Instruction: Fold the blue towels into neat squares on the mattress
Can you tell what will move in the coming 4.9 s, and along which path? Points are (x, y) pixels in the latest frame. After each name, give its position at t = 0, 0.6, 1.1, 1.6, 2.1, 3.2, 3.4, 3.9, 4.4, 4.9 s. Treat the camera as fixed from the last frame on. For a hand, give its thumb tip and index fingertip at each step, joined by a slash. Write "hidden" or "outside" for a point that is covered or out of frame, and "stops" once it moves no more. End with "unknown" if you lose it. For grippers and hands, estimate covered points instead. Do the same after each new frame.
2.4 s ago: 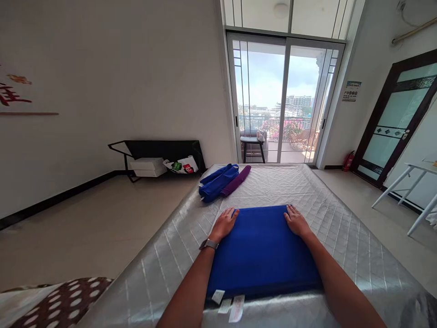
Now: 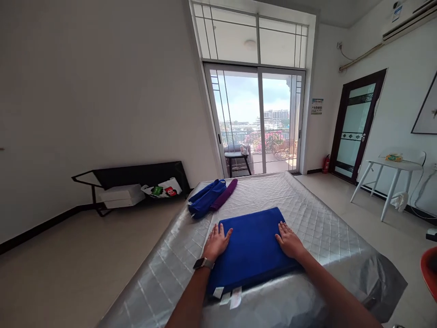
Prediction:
left hand: (231, 229)/(223, 223) (271, 238)/(266, 228) (238, 254)/(230, 244) (236, 256)/(228, 244) (284, 250)/(277, 237) (236, 275)/(225, 260) (234, 276)/(226, 260) (218, 298)/(216, 288) (220, 293)/(218, 287) (221, 303)/(219, 300)
right hand: (275, 234)/(277, 224) (276, 234)/(275, 223) (277, 236)/(278, 225) (279, 247)/(280, 233) (280, 248)/(279, 234) (272, 222)/(273, 214) stops

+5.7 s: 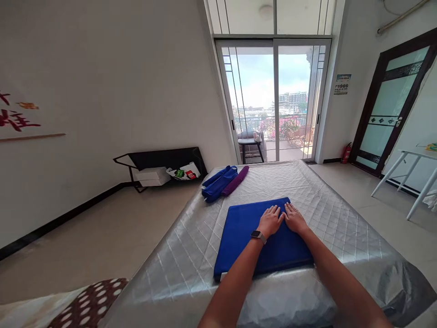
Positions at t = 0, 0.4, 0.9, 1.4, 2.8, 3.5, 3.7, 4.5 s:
left hand: (284, 214)/(282, 209) (249, 217)/(244, 209) (242, 217)/(235, 211) (240, 219)/(233, 212) (239, 209)/(233, 205) (224, 206)/(225, 208) (225, 226)/(221, 239) (225, 254)/(219, 256)
right hand: (283, 213)/(284, 204) (282, 212)/(284, 204) (279, 205)/(281, 198) (279, 204)/(280, 198) (280, 204)/(281, 198) (308, 236)/(310, 247) (303, 238)/(310, 253) (299, 239)/(303, 235)

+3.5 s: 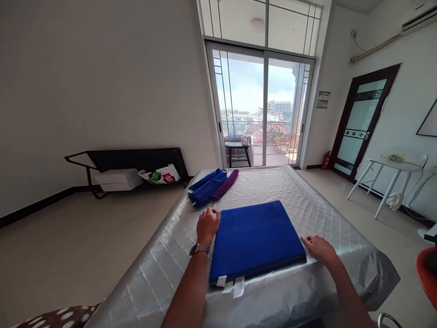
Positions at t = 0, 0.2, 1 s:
left hand: (217, 210)/(216, 212) (218, 231)/(214, 244) (220, 259)/(212, 262)
right hand: (300, 235)/(301, 246) (296, 237)/(302, 251) (292, 238)/(295, 234)

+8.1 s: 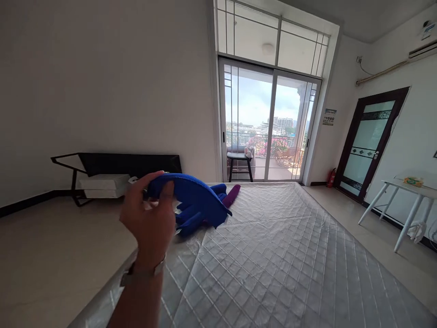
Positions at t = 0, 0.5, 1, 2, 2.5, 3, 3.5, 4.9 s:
blue towel: (196, 195) (273, 277) (287, 274) (287, 265) (282, 262) (280, 263) (280, 261) (270, 291)

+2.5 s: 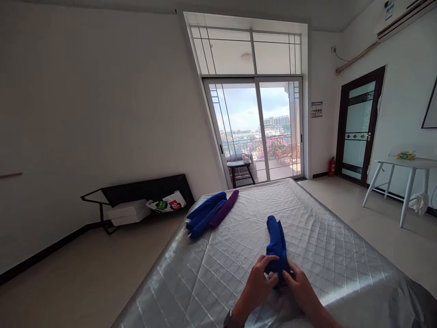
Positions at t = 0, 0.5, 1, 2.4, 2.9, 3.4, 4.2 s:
blue towel: (277, 247) (276, 248) (276, 246) (259, 272) (252, 282) (239, 215) (257, 253)
left hand: (274, 276)/(280, 259) (270, 273)/(276, 257) (269, 274)/(275, 257) (170, 249)/(173, 239) (113, 249)/(111, 255) (136, 211)/(140, 209) outside/(169, 321)
right hand: (279, 269)/(275, 258) (280, 272)/(279, 249) (278, 276)/(273, 266) (345, 207)/(336, 205) (367, 189)/(359, 188) (319, 175)/(317, 174) (337, 246)/(336, 250)

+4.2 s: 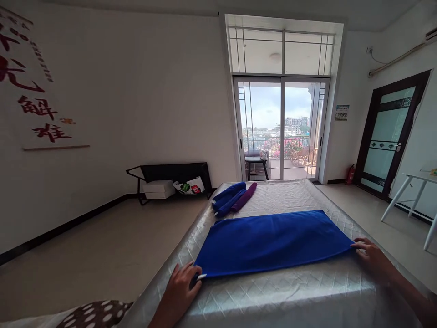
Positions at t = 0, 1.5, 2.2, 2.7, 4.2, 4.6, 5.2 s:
blue towel: (273, 241) (270, 249) stops
left hand: (198, 281)/(201, 277) (226, 229)/(226, 222) stops
right hand: (353, 248)/(352, 253) (280, 224)/(279, 218) (279, 218)/(281, 213) (262, 228)/(262, 221) (274, 225)/(276, 217) (321, 217)/(324, 212) (264, 236)/(269, 224)

